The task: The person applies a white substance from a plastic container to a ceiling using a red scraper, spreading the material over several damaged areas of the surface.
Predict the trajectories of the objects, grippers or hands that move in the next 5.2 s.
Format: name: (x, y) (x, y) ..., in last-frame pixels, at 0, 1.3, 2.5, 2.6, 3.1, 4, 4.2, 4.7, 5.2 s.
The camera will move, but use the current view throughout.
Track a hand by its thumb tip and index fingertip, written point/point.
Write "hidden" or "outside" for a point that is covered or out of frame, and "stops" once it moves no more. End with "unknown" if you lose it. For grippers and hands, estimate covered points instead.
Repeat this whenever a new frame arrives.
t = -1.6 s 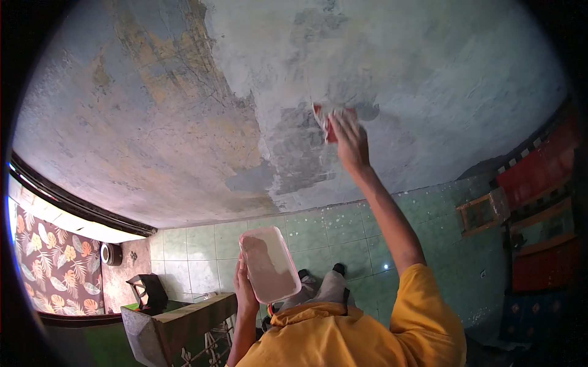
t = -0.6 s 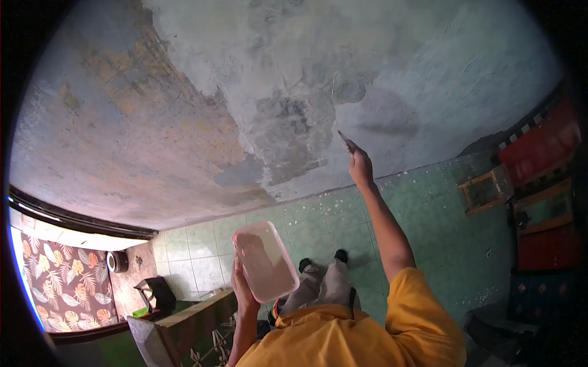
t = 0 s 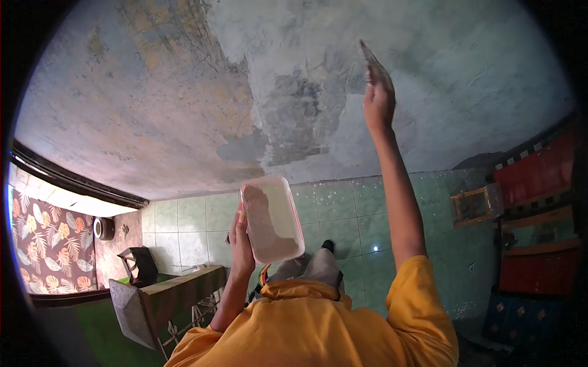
pink plastic container: (272, 220) (316, 223) (383, 254) (386, 256) (386, 252) (377, 250) (371, 250) (342, 236) (315, 240)
red scraper: (371, 62) (362, 205) (416, 209) (421, 220) (421, 218) (412, 222) (403, 239) (378, 257) (371, 149)
left hand: (239, 212)/(247, 201) (287, 217)/(286, 204) (363, 251)/(348, 233) (372, 250)/(356, 235) (385, 236)/(362, 221) (388, 222)/(364, 212) (381, 222)/(361, 218) (330, 221)/(325, 221) (292, 228)/(296, 224)
right hand: (373, 74)/(374, 64) (369, 219)/(366, 207) (424, 206)/(422, 195) (428, 210)/(427, 198) (426, 209)/(426, 195) (412, 210)/(406, 199) (403, 226)/(398, 220) (380, 241)/(371, 241) (378, 151)/(375, 148)

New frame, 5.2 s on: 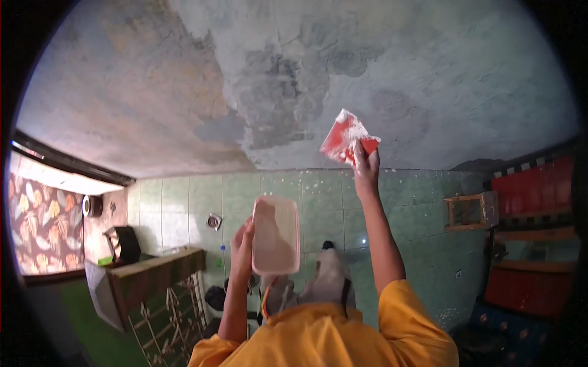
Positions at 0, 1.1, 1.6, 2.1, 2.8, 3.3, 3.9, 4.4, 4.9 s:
pink plastic container: (276, 236) (276, 257) (273, 259) (275, 258) (275, 256) stops
red scraper: (348, 139) (326, 120) (316, 124) (335, 125) (339, 105) (338, 103) (345, 73) (340, 66) (355, 75)
left hand: (250, 222)/(258, 217) (253, 247)/(255, 240) (252, 249)/(254, 243) (256, 246)/(257, 243) (254, 245)/(254, 239) stops
right hand: (355, 142)/(353, 138) (331, 129)/(326, 116) (318, 131)/(313, 119) (337, 133)/(331, 119) (337, 119)/(333, 103) (344, 115)/(338, 100) (345, 91)/(339, 72) (347, 81)/(340, 60) (367, 92)/(360, 71)

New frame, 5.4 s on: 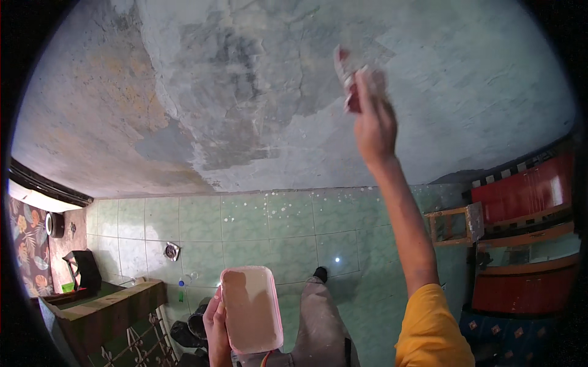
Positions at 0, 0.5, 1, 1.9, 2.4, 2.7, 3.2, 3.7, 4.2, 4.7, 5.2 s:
pink plastic container: (252, 309) (255, 307) (253, 311) (265, 309) (261, 308) (267, 307) (304, 303) (323, 299) (294, 314) (294, 325) (298, 345)
red scraper: (354, 79) (358, 77) (355, 91) (332, 131) (340, 128) (385, 72) (369, 215) (418, 242) (392, 251) (352, 288) (359, 255)
left hand: (221, 301)/(222, 285) (223, 301)/(225, 283) (219, 302)/(222, 287) (234, 303)/(234, 288) (227, 302)/(228, 286) (231, 303)/(232, 283) (262, 315)/(253, 285) (272, 315)/(273, 278) (243, 324)/(234, 282) (234, 335)/(237, 295) (234, 347)/(232, 298)
right hand: (365, 102)/(360, 73) (370, 97)/(368, 70) (368, 108)/(363, 87) (333, 144)/(330, 125) (348, 136)/(344, 117) (385, 90)/(387, 66) (388, 200)/(374, 202) (437, 229)/(421, 226) (411, 250)/(402, 234) (359, 312)/(356, 289) (367, 260)/(368, 247)

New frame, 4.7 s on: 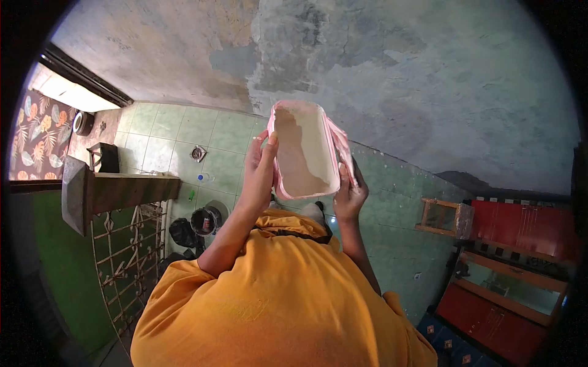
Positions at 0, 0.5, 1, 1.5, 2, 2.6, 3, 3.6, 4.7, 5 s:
pink plastic container: (303, 150) (302, 161) (297, 165) (320, 169) (334, 170) (306, 163) (288, 175) (292, 190) stops
red scraper: (341, 147) (351, 150) (368, 156) (374, 167) (359, 199) (357, 155) (397, 77) (399, 57) (396, 53) (383, 66)
left hand: (273, 134)/(276, 129) (271, 137)/(275, 125) (306, 146)/(290, 116) (339, 142)/(320, 120) (342, 143)/(335, 145) (286, 147)/(285, 144) (271, 159)/(273, 154) (275, 176)/(277, 172) (271, 178)/(274, 175) (268, 177)/(270, 174)
right hand: (341, 164)/(343, 151) (356, 153)/(359, 149) (377, 148)/(385, 134) (379, 155)/(381, 142) (359, 185)/(352, 181) (365, 153)/(359, 150) (393, 88)/(401, 78) (396, 68)/(399, 53) (391, 62)/(394, 48) (384, 79)/(384, 64)

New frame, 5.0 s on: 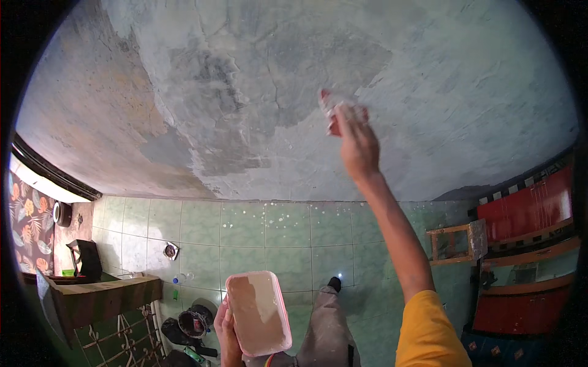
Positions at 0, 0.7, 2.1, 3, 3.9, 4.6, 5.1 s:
pink plastic container: (259, 313) (259, 310) (258, 297) (396, 287) (379, 314) (361, 296) (357, 279)
red scraper: (340, 109) (378, 69) (364, 140) (424, 255) (456, 244) (403, 284) (408, 296)
left hand: (226, 304)/(232, 294) (226, 306)/(234, 294) (216, 295)/(224, 272) (362, 318)/(332, 282) (389, 312)/(317, 246) (386, 254)/(358, 245) (345, 258)/(333, 250)
right hand: (348, 127)/(341, 105) (380, 86)/(378, 60) (369, 149)/(367, 139) (426, 279)/(421, 255) (470, 224)/(467, 197) (403, 271)/(394, 256) (415, 276)/(397, 274)

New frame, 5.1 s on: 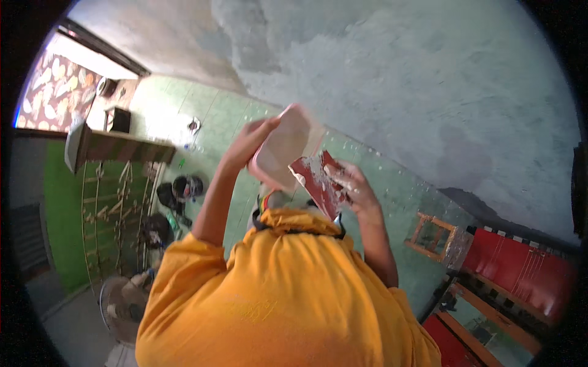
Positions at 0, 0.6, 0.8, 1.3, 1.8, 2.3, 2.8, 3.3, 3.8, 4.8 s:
pink plastic container: (287, 147) (259, 123) (249, 121) (245, 118) (244, 117) (240, 120) (237, 120) (234, 119) (232, 122) (247, 98)
red scraper: (319, 184) (412, 0) (389, 26) (382, 17) (375, 14) outside outside (363, 11) outside (260, 91)
left hand: (276, 118)/(281, 122) (240, 98)/(251, 96) (232, 97)/(243, 95) (229, 93)/(241, 92) (226, 95)/(240, 93) (223, 95)/(236, 95) (220, 96)/(234, 95) (215, 97)/(230, 95) (213, 99)/(229, 97) (223, 94)/(230, 77)
right hand: (328, 166)/(319, 161) (413, 17)/outside (383, 37)/(389, 19) (386, 28)/(387, 9) (372, 26)/(372, 6) (372, 6)/outside (372, 7)/outside (363, 24)/(361, 3) outside (262, 97)/(271, 88)

